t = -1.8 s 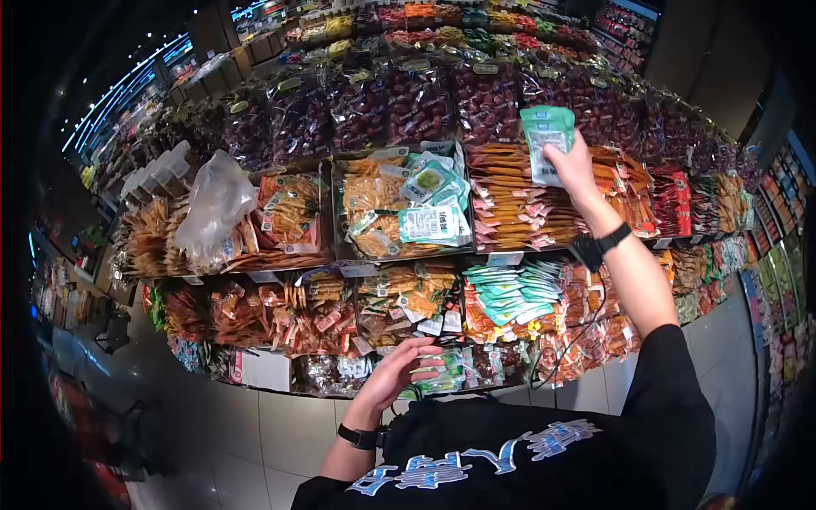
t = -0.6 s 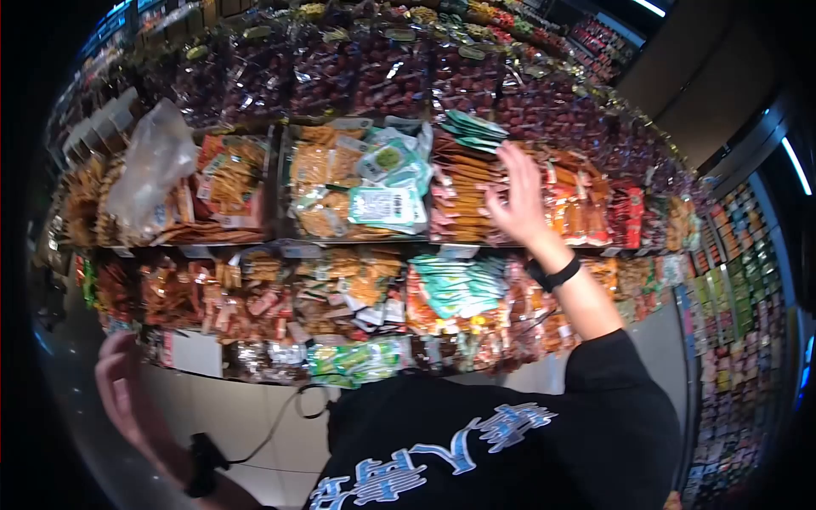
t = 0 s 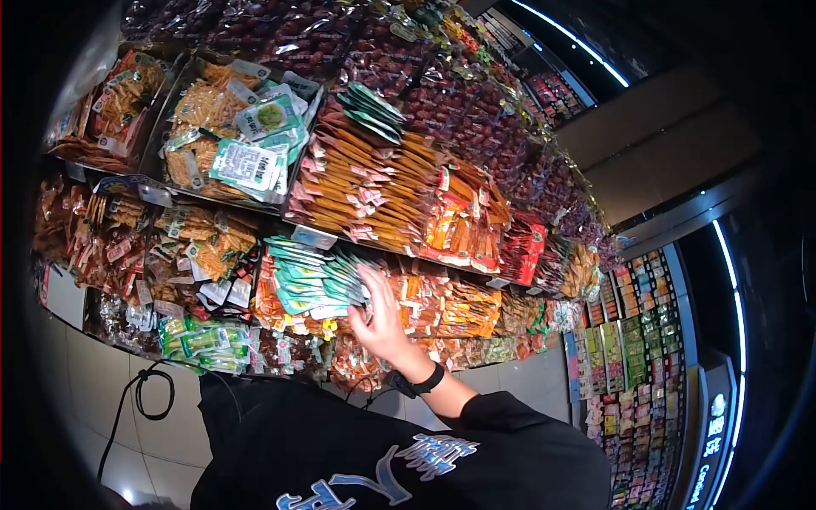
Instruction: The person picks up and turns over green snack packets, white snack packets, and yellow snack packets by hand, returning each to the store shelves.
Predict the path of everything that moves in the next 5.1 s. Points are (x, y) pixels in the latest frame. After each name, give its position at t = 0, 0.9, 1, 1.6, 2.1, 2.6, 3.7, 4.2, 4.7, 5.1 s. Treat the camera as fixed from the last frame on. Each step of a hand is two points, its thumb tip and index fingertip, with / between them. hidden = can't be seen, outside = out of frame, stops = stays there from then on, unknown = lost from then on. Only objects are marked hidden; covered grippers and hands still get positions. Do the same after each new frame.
bunch of green and white snack packets: (249, 167) (249, 167) (249, 167) (249, 167) (243, 166) (249, 167) (83, 242) (106, 257) (175, 314) (206, 361)
right hand: (354, 308)/(363, 269) (360, 337)/(367, 303) (360, 341)/(365, 305) (276, 297)/(276, 270) (241, 149)/(280, 137) (235, 173)/(283, 163) (65, 252)/(74, 215) (117, 236)/(122, 211) (212, 333)/(210, 302) (245, 374)/(239, 342)

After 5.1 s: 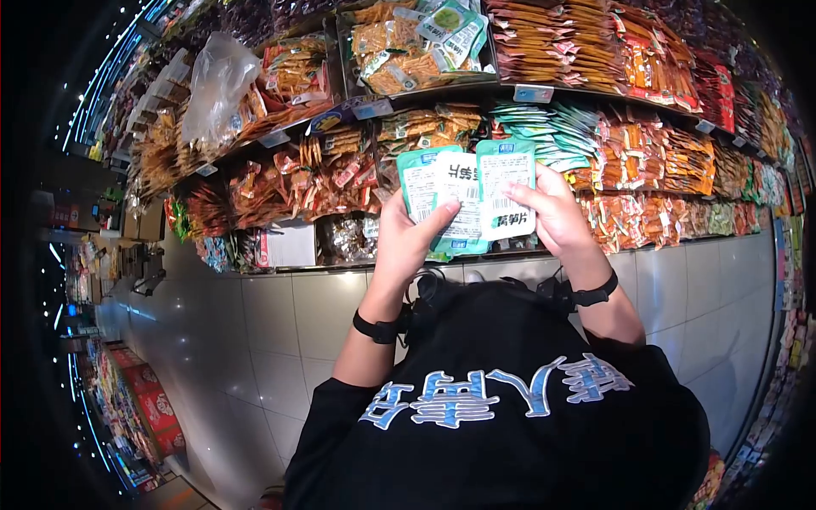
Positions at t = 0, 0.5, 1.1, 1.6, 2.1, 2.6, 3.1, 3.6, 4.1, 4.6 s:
bunch of green and white snack packets: (467, 195) (409, 225) (404, 236) (404, 247) (414, 250) (417, 253) (402, 225) (335, 203) (303, 176) (323, 169)
green and white snack packet: (445, 22) (445, 22) (445, 22) (445, 22) (445, 22) (445, 22) (445, 22) (442, 21) (466, 24) (470, 6)
left hand: (455, 203)/(449, 185) (389, 236)/(368, 215) (392, 241)/(370, 212) (391, 247)/(369, 219) (399, 249)/(379, 220) (400, 257)/(385, 228) (425, 258)/(417, 215) (340, 208)/(356, 195) (308, 181)/(321, 169) (327, 171)/(342, 164)
right hand: (508, 187)/(498, 164) (455, 208)/(445, 189) (437, 242)/(425, 221) (439, 234)/(425, 232) (451, 221)/(439, 235) (441, 224)/(430, 226) (413, 198)/(409, 192) (413, 26)/(424, 7) (440, 26)/(452, 7) outside

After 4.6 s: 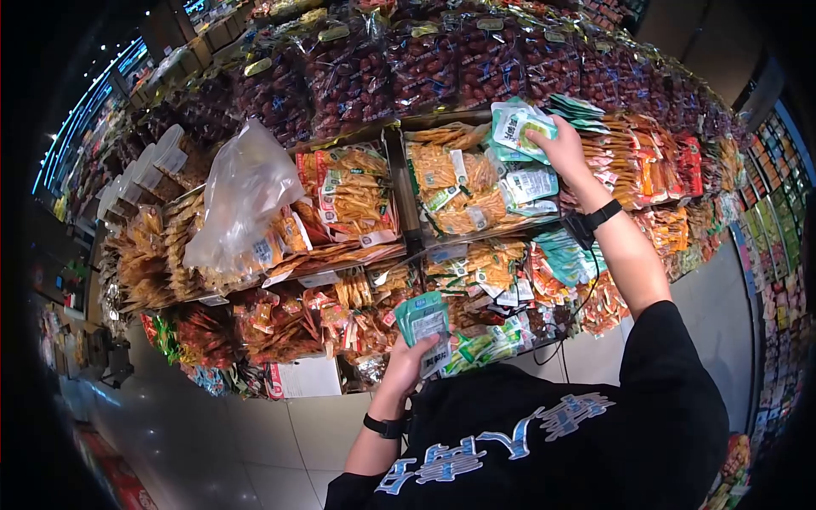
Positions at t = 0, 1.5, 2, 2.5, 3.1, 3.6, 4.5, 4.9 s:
bunch of green and white snack packets: (425, 331) (508, 283) (480, 282) (460, 280) (463, 271) (483, 282) (488, 289) (474, 299)
green and white snack packet: (525, 133) (557, 280) (562, 198) (521, 226) (510, 293) (534, 254) (501, 303) (482, 310)
left hand: (436, 336)/(445, 324) (544, 299)/(529, 270) (514, 296)/(501, 271) (505, 281)/(483, 258) (488, 274)/(479, 257) (476, 267)/(482, 254) (501, 290)/(485, 265) (488, 299)/(479, 277)
right hand: (528, 135)/(537, 124) (573, 251)/(567, 246) (584, 218)/(567, 205) (540, 243)/(525, 231) (532, 302)/(520, 303) (549, 265)/(543, 250) (539, 284)/(520, 277) (553, 191)/(540, 175)

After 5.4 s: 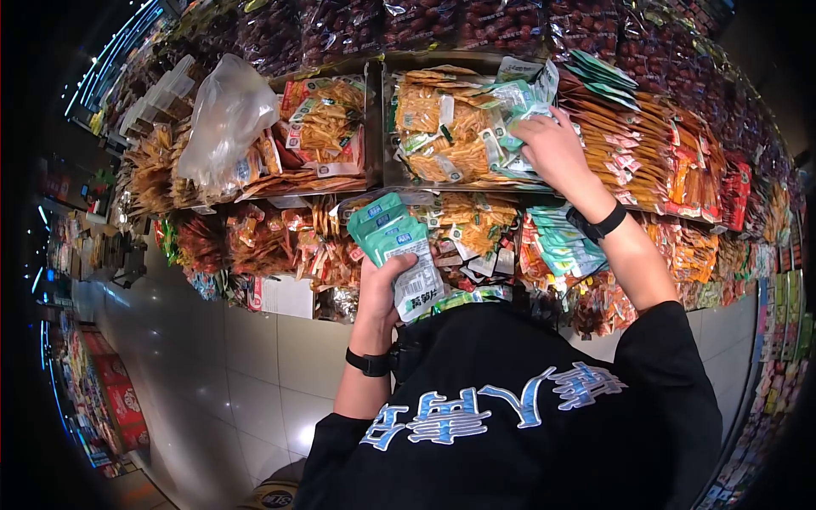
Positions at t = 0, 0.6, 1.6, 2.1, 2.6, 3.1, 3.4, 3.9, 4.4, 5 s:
bunch of green and white snack packets: (396, 252) (410, 220) (388, 229) (406, 231) (431, 227) (432, 209) (429, 207) (416, 209) (569, 98) (624, 77)
pair of green and white snack packets: (520, 130) (466, 216) (467, 226) (467, 238) (451, 236) hidden hidden hidden hidden hidden
left hand: (410, 259)/(416, 235) (435, 229)/(439, 199) (424, 249)/(417, 197) (441, 243)/(429, 197) (454, 227)/(446, 201) (426, 209)/(428, 192) (421, 211)/(425, 193) (421, 227)/(410, 196) (476, 240)/(449, 184) (465, 245)/(459, 203)
right hand: (527, 146)/(518, 131) (472, 192)/(460, 177) (495, 215)/(487, 186) (472, 231)/(461, 203) (453, 232)/(461, 185) (453, 239)/(465, 187) (447, 233)/(463, 183) (440, 239)/(449, 179) (582, 130)/(602, 90) (652, 100)/(652, 73)

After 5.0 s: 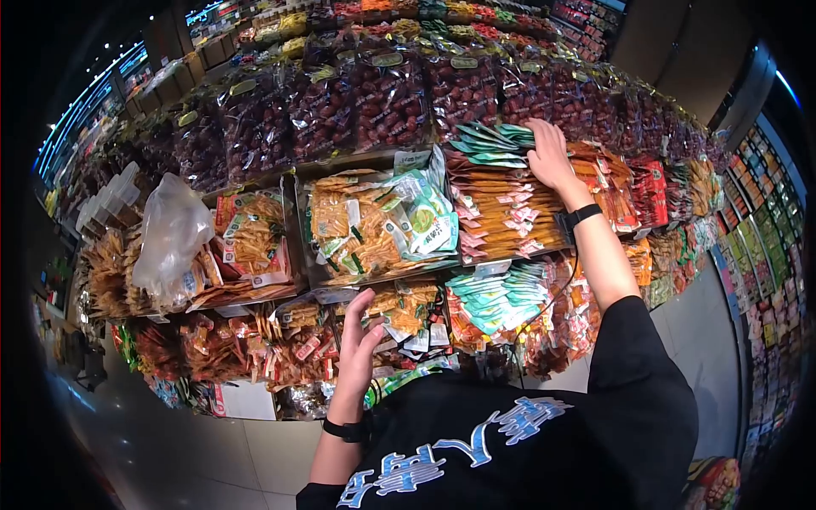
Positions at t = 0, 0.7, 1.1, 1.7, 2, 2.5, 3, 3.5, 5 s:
handful of green and white snack packets: hidden hidden hidden hidden hidden (406, 185) (407, 191) (407, 173) (356, 307)
left hand: (382, 328)/(371, 294) (338, 347)/(342, 321) (351, 348)/(356, 323) (336, 368)/(341, 343) (339, 362)/(346, 339) (344, 359)/(351, 338) (355, 357)/(363, 335) (367, 358)/(374, 338) (362, 324)/(362, 302)
right hand: (535, 149)/(530, 124) (634, 133)/(635, 105) (586, 134)/(574, 117) (417, 206)/(416, 183) (422, 194)/(423, 182) (421, 177)/(418, 166) (412, 205)/(423, 189) (420, 186)/(427, 174) (380, 318)/(376, 278)

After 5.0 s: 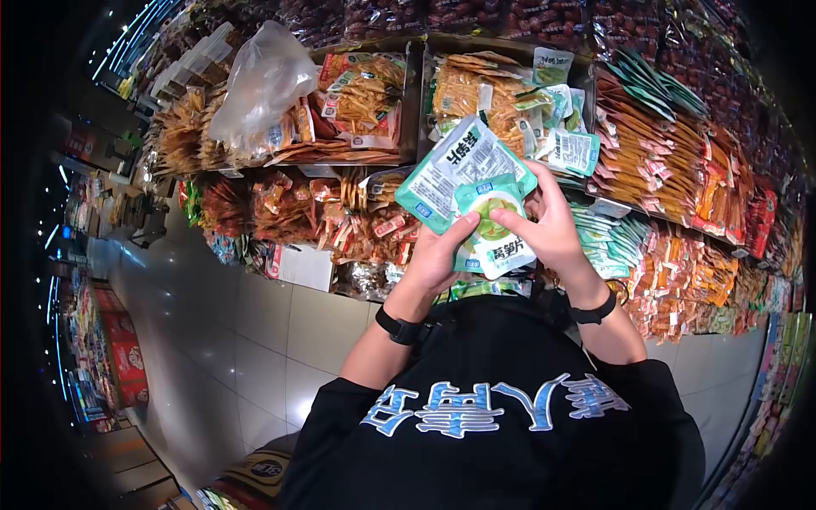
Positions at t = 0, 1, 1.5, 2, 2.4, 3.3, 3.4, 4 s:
handful of green and white snack packets: (472, 194) (473, 206) (447, 191) (451, 183) (459, 188) (462, 194) (466, 197) (449, 189)
left hand: (474, 214)/(478, 190) (446, 200)/(471, 184) (451, 219)/(463, 179) (455, 203)/(445, 167) (456, 204)/(446, 174) (467, 213)/(446, 173) (465, 211)/(445, 173) (462, 193)/(467, 164)
right hand: (497, 215)/(504, 167) (516, 212)/(504, 175) (557, 163)/(557, 144) (520, 226)/(511, 224) (512, 205)/(520, 149) (494, 228)/(498, 219) (495, 229)/(499, 196) (564, 182)/(572, 161)

